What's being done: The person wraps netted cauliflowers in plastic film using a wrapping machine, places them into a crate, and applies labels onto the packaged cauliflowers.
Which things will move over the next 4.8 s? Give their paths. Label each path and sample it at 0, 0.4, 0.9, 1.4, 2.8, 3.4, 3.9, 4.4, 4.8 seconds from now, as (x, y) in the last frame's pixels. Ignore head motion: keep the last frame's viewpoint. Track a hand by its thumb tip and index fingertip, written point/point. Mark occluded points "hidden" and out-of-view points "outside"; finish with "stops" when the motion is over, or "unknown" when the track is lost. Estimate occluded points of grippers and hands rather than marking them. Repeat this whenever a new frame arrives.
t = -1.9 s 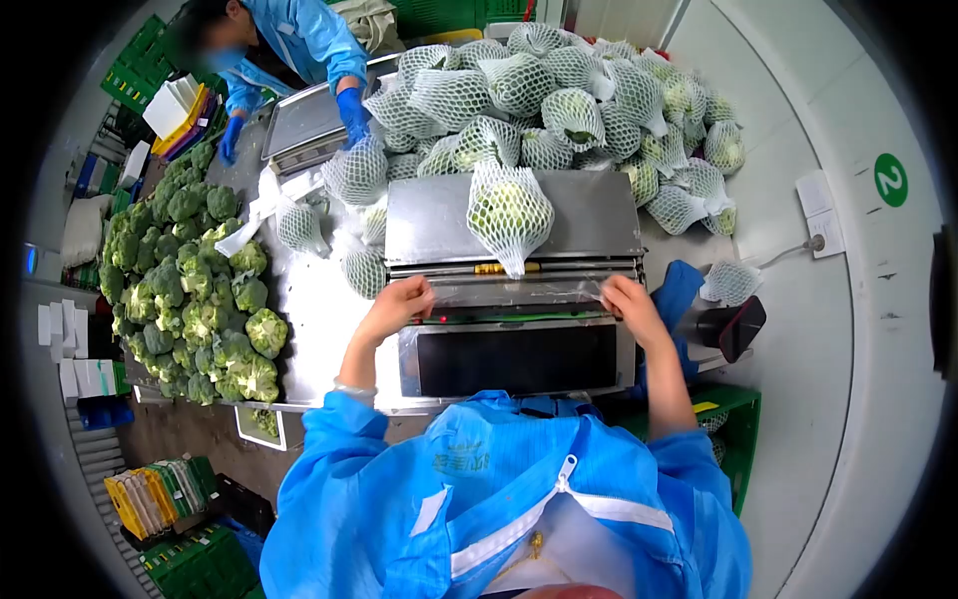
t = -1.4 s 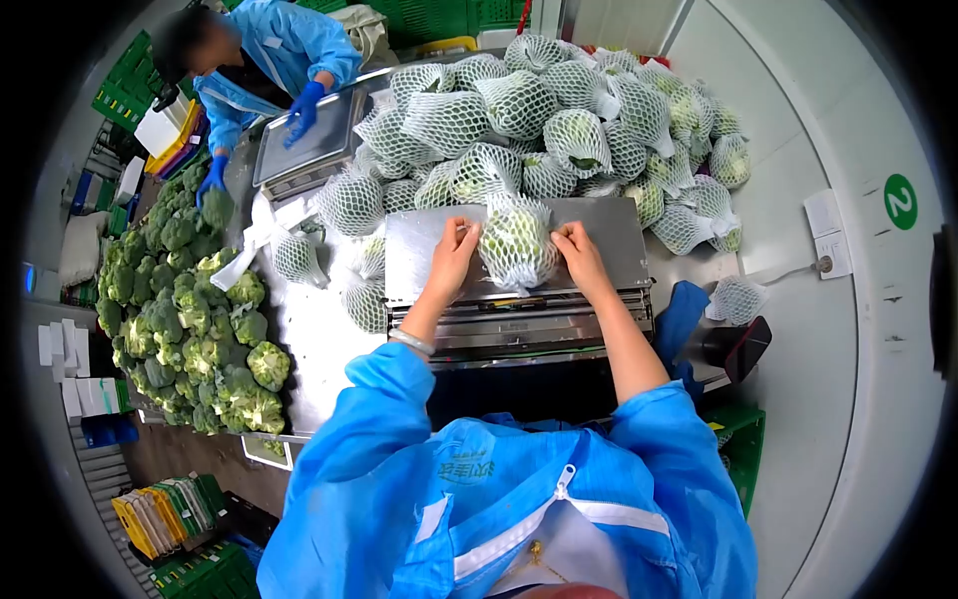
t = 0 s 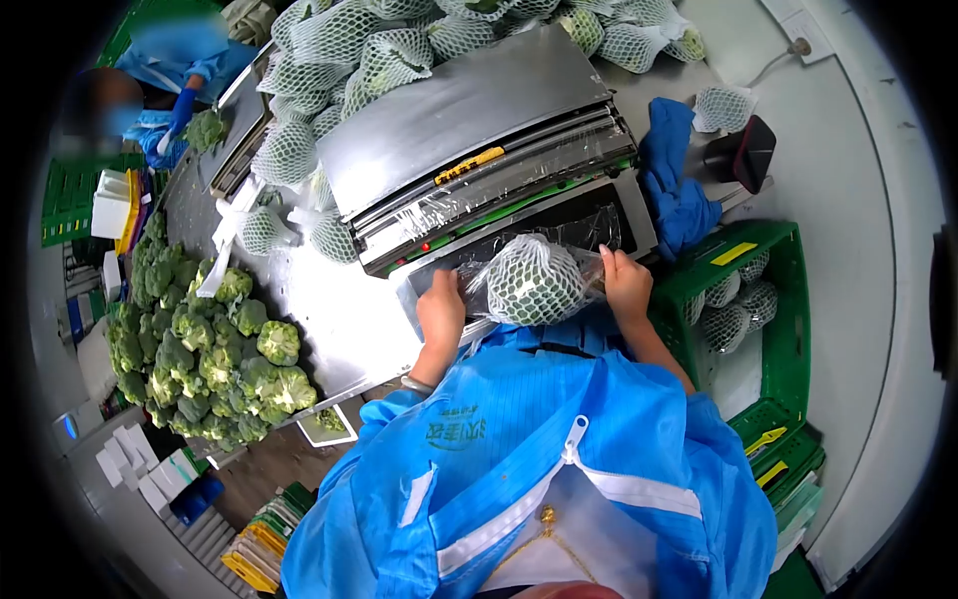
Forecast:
netted cauliflower: (533, 280) (558, 327) (644, 434) (713, 400) (730, 327) hidden hidden hidden hidden
netted cauliflower: (335, 237) (335, 237) (335, 237) (335, 237) (335, 237) (322, 249) (355, 135) (428, 118) (428, 118)
left hand: (454, 275)/(449, 286) (530, 301)/(519, 291) (656, 363)/(650, 368) (725, 352)/(713, 366) (446, 185)/(423, 162) (309, 255)/(306, 245) (312, 173)/(346, 133) (339, 219)/(333, 214) (391, 235)/(392, 254)
right hand: (602, 249)/(615, 271) (542, 301)/(540, 297) (691, 395)/(696, 391) (744, 439)/(752, 388) (697, 345)/(713, 319) (292, 503)/(252, 549) (383, 177)/(396, 86) (558, 122)/(570, 87) (576, 153)/(585, 162)

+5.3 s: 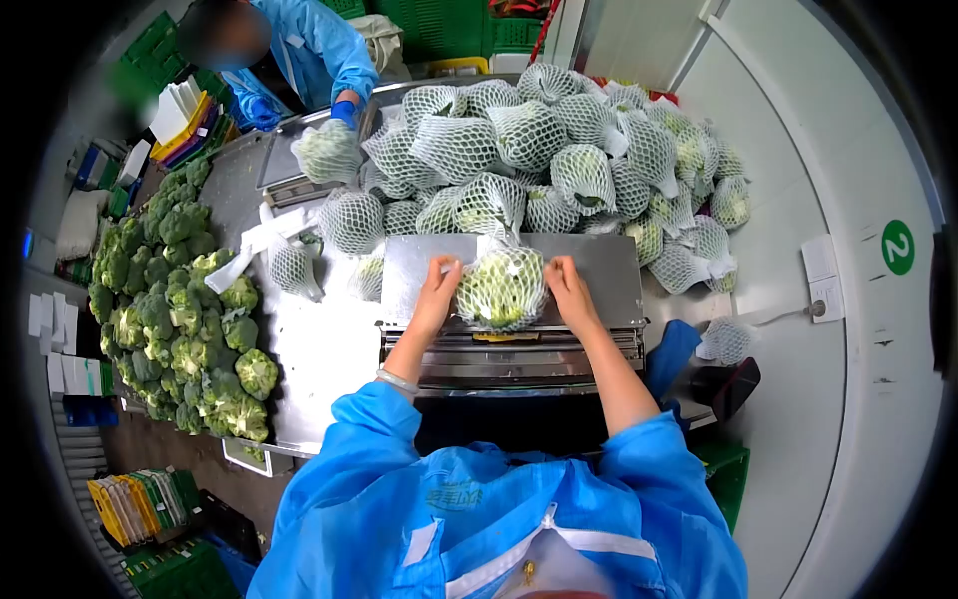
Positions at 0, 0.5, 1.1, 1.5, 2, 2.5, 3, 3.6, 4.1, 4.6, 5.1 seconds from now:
netted cauliflower: (501, 288) (508, 390) (522, 435) (506, 477) (496, 551) outside (702, 572) (691, 535) stops
netted cauliflower: (328, 151) (328, 151) (328, 151) (328, 151) (328, 151) (328, 151) (328, 151) (328, 151) (328, 151) (377, 204) (497, 287)
left hand: (463, 271)/(455, 259) (477, 375)/(491, 382) (457, 415)/(453, 421) (480, 436)/(484, 434) (546, 500)/(550, 501) (633, 553)/(631, 552) (702, 558)/(698, 552) (679, 526)/(704, 527) (487, 295)/(457, 253) (372, 217)/(371, 178) (474, 277)/(483, 298)
right hand: (541, 270)/(552, 263) (555, 431)/(572, 394) (595, 422)/(599, 436) (528, 463)/(521, 448) (520, 546)/(520, 537) outside/(642, 590) (691, 594)/(705, 578) (669, 541)/(702, 535) (647, 513)/(650, 505) (512, 465)/(511, 457) (514, 304)/(546, 264)

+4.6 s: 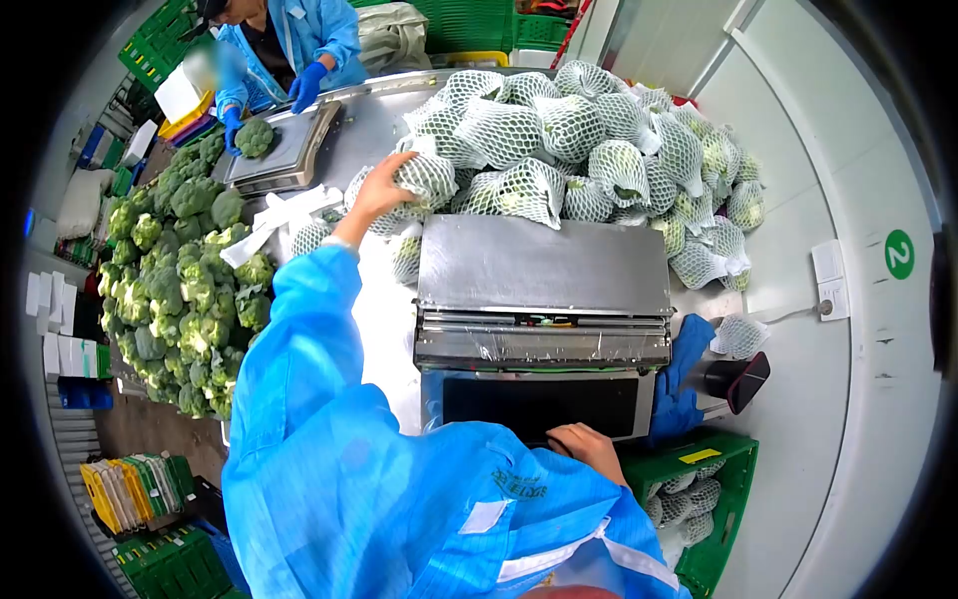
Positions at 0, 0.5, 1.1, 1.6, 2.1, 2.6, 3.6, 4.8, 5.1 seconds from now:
netted cauliflower: (424, 180) (547, 264) (533, 275) (550, 277) (550, 277) (550, 264) (557, 425) (587, 532) (634, 575)
left hand: (413, 194)/(415, 154) (521, 257)/(525, 279) (499, 260)/(474, 240) (506, 273)/(487, 250) (482, 348)/(471, 353) (523, 254)/(515, 244) (504, 424)/(509, 438) (632, 501)/(621, 495) (673, 545)/(667, 532)
right hand: (554, 445)/(554, 436) (562, 284)/(589, 248) (543, 306)/(559, 249) (589, 315)/(616, 264) (624, 349)/(626, 354) (588, 252)/(589, 254) (608, 420)/(606, 431) (627, 545)/(612, 536) (675, 587)/(690, 572)

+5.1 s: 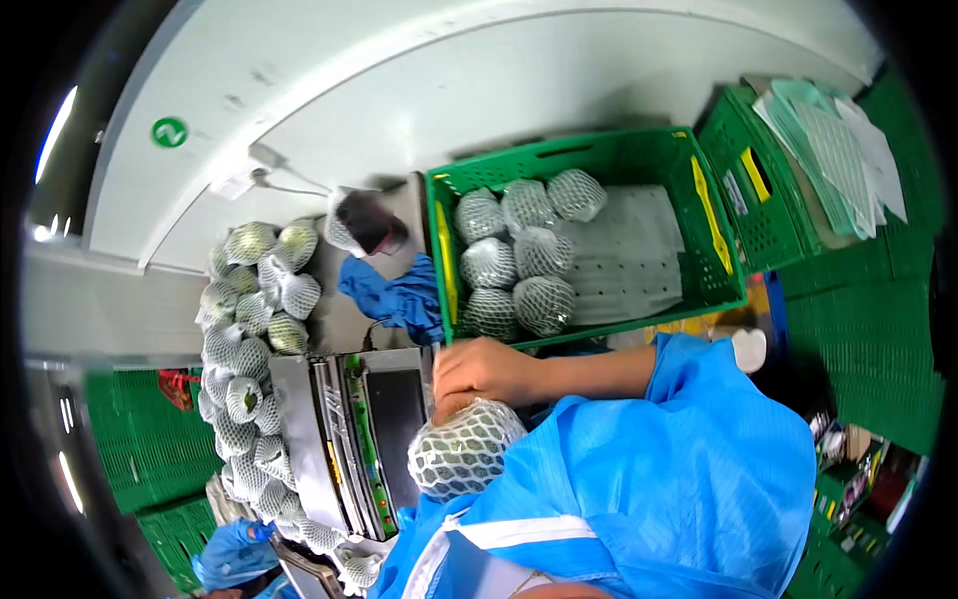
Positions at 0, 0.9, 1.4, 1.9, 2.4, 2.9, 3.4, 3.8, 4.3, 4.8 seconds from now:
netted cauliflower: (465, 449) (620, 231) (588, 241) hidden hidden hidden hidden hidden hidden hidden
netted cauliflower: (315, 534) (315, 534) (315, 534) (315, 534) (305, 538) (269, 485) (277, 490) (277, 490) (303, 453) (331, 476)
left hand: (434, 393)/(442, 382) (588, 242)/(584, 212) (552, 277)/(544, 239) (320, 538)/(313, 555) (307, 536)/(312, 544) (303, 489)/(283, 491) (339, 528)/(343, 533) (338, 531)/(349, 534) (295, 482)/(296, 478) (309, 501)/(333, 487)
right hand: (449, 425)/(429, 404) (629, 248)/(629, 203) (594, 263)/(596, 218) (487, 261)/(480, 238) (372, 457)/(362, 456) (278, 469)/(266, 450) (308, 404)/(296, 388) (308, 416)/(314, 414) (281, 426)/(287, 422) (313, 467)/(319, 459)

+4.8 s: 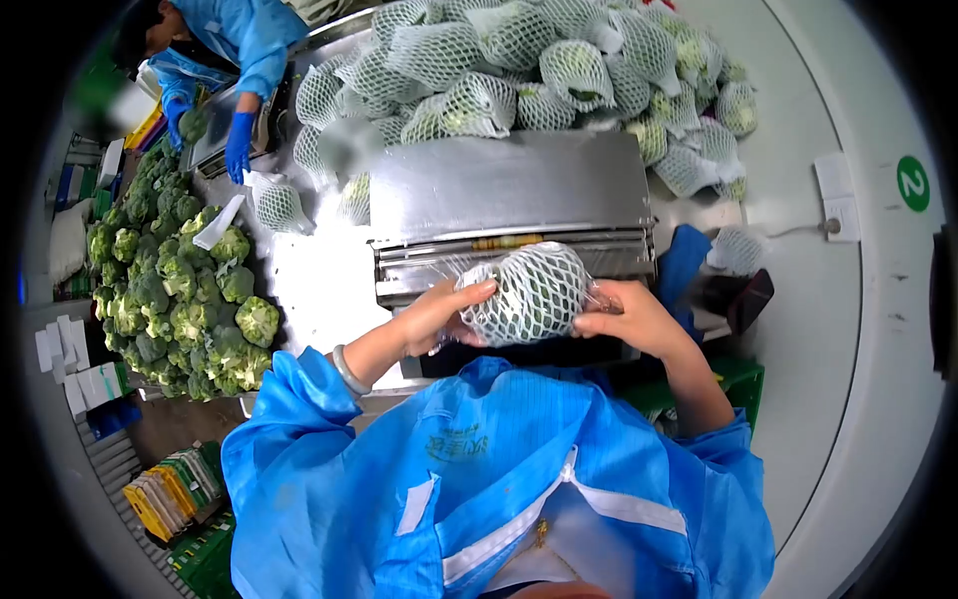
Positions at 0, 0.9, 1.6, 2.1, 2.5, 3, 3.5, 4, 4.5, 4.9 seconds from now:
netted cauliflower: (524, 294) (521, 344) (487, 461) (623, 483) (660, 514) (627, 472) (647, 481) hidden hidden hidden
netted cauliflower: hidden hidden hidden hidden hidden hidden hidden (325, 187) (324, 164) (336, 152)
left hand: (494, 282)/(499, 286) (484, 327)/(477, 329) (589, 444)/(576, 452) (653, 467)/(645, 469) (688, 510)/(687, 501) (668, 480)/(671, 496) (688, 462)/(707, 453) (540, 452)/(540, 440) (339, 185)/(332, 144) (314, 157)/(356, 143)
right hand: (579, 323)/(574, 310) (575, 326)/(582, 332) (532, 479)/(534, 471) (644, 540)/(670, 503) (670, 548)/(687, 525) (626, 498)/(655, 486) (638, 499)/(648, 480) (549, 412)/(550, 408) (512, 374)/(510, 355) (459, 289)/(462, 245)

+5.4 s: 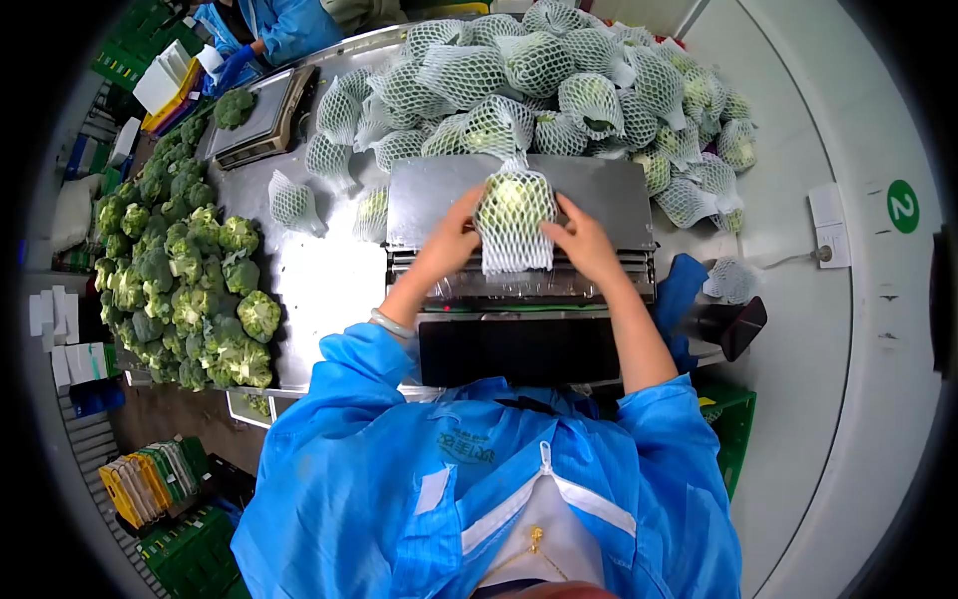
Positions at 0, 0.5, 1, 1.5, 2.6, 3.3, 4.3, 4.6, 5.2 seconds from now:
netted cauliflower: (515, 214) (512, 213) (511, 197) (518, 278) (513, 399) (626, 548) (687, 506) (685, 513) hidden
left hand: (479, 234)/(487, 185) (448, 278)/(440, 282) (472, 178)/(468, 183) (497, 270)/(502, 262) (504, 378)/(509, 361) (648, 477)/(646, 480) (665, 507)/(669, 501) (639, 459)/(646, 445) (377, 184)/(349, 172)
right hand: (540, 225)/(560, 203) (599, 277)/(603, 284) (556, 186)/(562, 189) (567, 327)/(568, 300) (533, 377)/(523, 376) (670, 551)/(666, 538) (674, 505)/(701, 508) (698, 507)/(719, 509) (599, 397)/(600, 388)

